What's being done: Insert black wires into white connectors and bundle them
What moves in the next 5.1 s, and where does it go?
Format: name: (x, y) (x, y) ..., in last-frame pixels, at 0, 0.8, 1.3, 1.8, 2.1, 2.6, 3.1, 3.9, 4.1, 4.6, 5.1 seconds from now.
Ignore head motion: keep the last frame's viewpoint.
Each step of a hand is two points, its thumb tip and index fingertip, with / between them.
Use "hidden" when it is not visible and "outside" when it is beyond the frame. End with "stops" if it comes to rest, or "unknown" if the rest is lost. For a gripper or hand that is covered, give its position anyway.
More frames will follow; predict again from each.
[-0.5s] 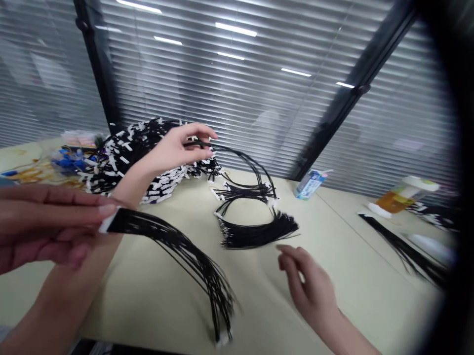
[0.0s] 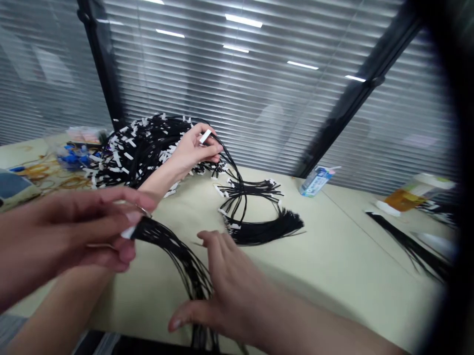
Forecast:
black wire harness with white end connectors: (236, 170) (229, 172) (224, 170) (224, 162) (287, 226) (331, 227) (296, 183) (309, 198) (309, 211) (339, 266) hidden
thick black wire bundle with white connectors: (185, 261) (185, 261) (261, 249) (245, 190) (287, 178) stops
single black wire: hidden (320, 285) (328, 229) (339, 157) (348, 102) (334, 138) (313, 128) (320, 143) (312, 150) (323, 154) (331, 156)
left hand: (223, 149)/(217, 137) (216, 131)/(215, 131) (207, 131)/(205, 130) (207, 121)/(210, 109) (256, 160)/(255, 125) (260, 162)/(264, 138) (285, 153)/(285, 146) (273, 135)/(269, 119) (280, 133)/(270, 121) (273, 140)/(283, 114) (286, 132)/(289, 116)
right hand: (168, 325)/(198, 240) (259, 195)/(250, 177) (225, 229)/(221, 227) (260, 180)/(250, 158) (368, 112)/(349, 126) (364, 155)/(341, 162) (324, 147)/(314, 152) (339, 164)/(333, 166) (328, 169)/(329, 166) (357, 171)/(343, 177) unknown

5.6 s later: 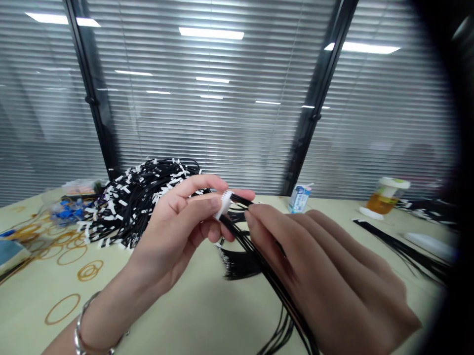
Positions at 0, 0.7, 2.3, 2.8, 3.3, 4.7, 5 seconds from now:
black wire harness with white end connectors: (268, 274) (268, 272) hidden (189, 232) (203, 235) (239, 242) (240, 242)
single black wire: (243, 211) (242, 211) hidden (195, 258) (208, 260) hidden hidden
single black wire: hidden hidden hidden (226, 248) (222, 206) stops
right hand: (251, 219)/(253, 217) (248, 226)/(253, 218) (236, 237)/(235, 242) (225, 252)/(230, 249) (230, 216)/(227, 221) (229, 211)/(221, 204) (232, 213)/(226, 211)

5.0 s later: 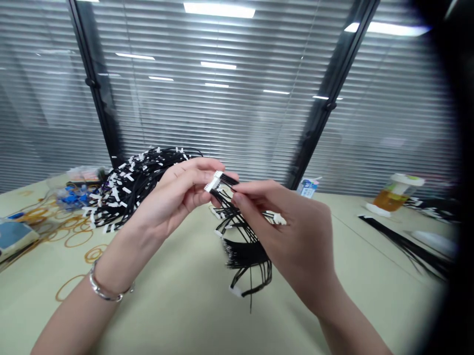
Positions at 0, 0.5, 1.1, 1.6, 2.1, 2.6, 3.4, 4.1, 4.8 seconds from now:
black wire harness with white end connectors: (250, 233) (251, 245) (258, 250) (261, 255) (248, 243) (247, 233) (170, 194) (186, 203) (189, 207)
single black wire: (231, 191) (233, 194) (234, 195) (233, 195) (233, 192) (233, 185) (192, 212) (197, 212) (201, 217)
single black wire: hidden hidden hidden hidden hidden hidden hidden (233, 234) (226, 220)
left hand: (218, 178)/(222, 171) (215, 178)/(213, 169) (219, 180)/(221, 166) (219, 179)/(223, 171) (221, 178)/(230, 172) (222, 177)/(231, 172) (155, 141)/(155, 136) (170, 143)/(176, 143) (159, 141)/(176, 141)
right hand: (242, 202)/(235, 199) (254, 200)/(249, 219) (257, 200)/(248, 211) (252, 202)/(245, 207) (246, 201)/(243, 210) (245, 196)/(238, 194) unknown

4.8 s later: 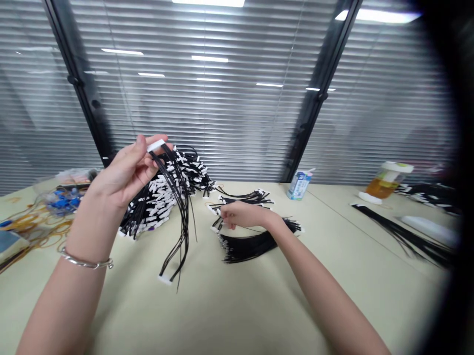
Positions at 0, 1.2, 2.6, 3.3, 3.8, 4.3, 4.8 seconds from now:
black wire harness with white end connectors: (181, 205) (247, 247) (244, 244) (242, 244) (243, 247) (243, 250) (239, 248)
single black wire: (221, 216) (226, 195) (223, 195) stops
left hand: (145, 139)/(163, 138) (207, 175)/(212, 163) (209, 176)/(214, 166) (210, 178)/(214, 168) (211, 179)/(213, 169) (212, 179)/(216, 170) (215, 182)/(219, 174)
right hand: (230, 222)/(229, 222) (240, 198)/(239, 206) (243, 205)/(237, 207) (243, 205)/(237, 209) (241, 204)/(238, 211) (236, 205)/(239, 214) (238, 203)/(239, 215)

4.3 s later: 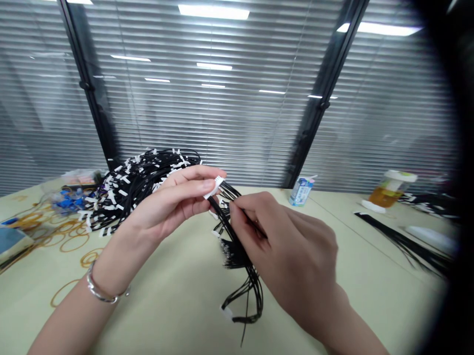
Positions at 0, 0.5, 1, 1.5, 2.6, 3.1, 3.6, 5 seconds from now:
black wire harness with white end connectors: (245, 254) (242, 252) (242, 253) (235, 241) (186, 203) (189, 203) (199, 208) (250, 247)
single black wire: hidden hidden hidden hidden (230, 232) (229, 227) (240, 178) (235, 192)
left hand: (216, 185)/(220, 176) (219, 187)/(223, 179) (221, 190)/(223, 182) (214, 183)/(215, 177) (151, 139)/(147, 134) (155, 142)/(155, 137) (168, 154)/(169, 147) (212, 176)/(218, 166)
right hand: (239, 210)/(241, 219) (241, 208)/(242, 220) (242, 209)/(241, 219) (229, 201)/(233, 199) (239, 250)/(240, 245) (239, 241)/(241, 237) (242, 183)/(242, 187) (248, 203)/(247, 206)

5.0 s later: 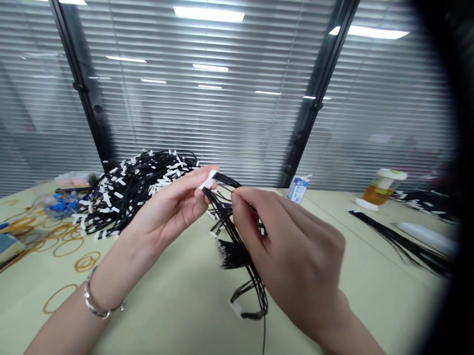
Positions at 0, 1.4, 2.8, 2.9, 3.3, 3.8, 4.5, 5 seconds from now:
black wire harness with white end connectors: (243, 247) (255, 256) (252, 256) (252, 256) (246, 256) (241, 249) (206, 204) (157, 205)
single black wire: (227, 193) (228, 194) (226, 194) (226, 194) (225, 194) (223, 193) (214, 188) (177, 219)
left hand: (205, 178)/(211, 167) (207, 179)/(212, 170) (210, 179)/(214, 170) (212, 180)/(215, 170) (217, 181)/(218, 174) (215, 181)/(216, 175) (183, 162)/(181, 156) (146, 145)/(142, 147)
right hand: (239, 203)/(238, 206) (243, 202)/(239, 205) (234, 202)/(236, 204) (235, 203)/(238, 206) (235, 202)/(236, 208) (233, 202)/(232, 208) (224, 198)/(221, 200) (240, 233)/(240, 236)

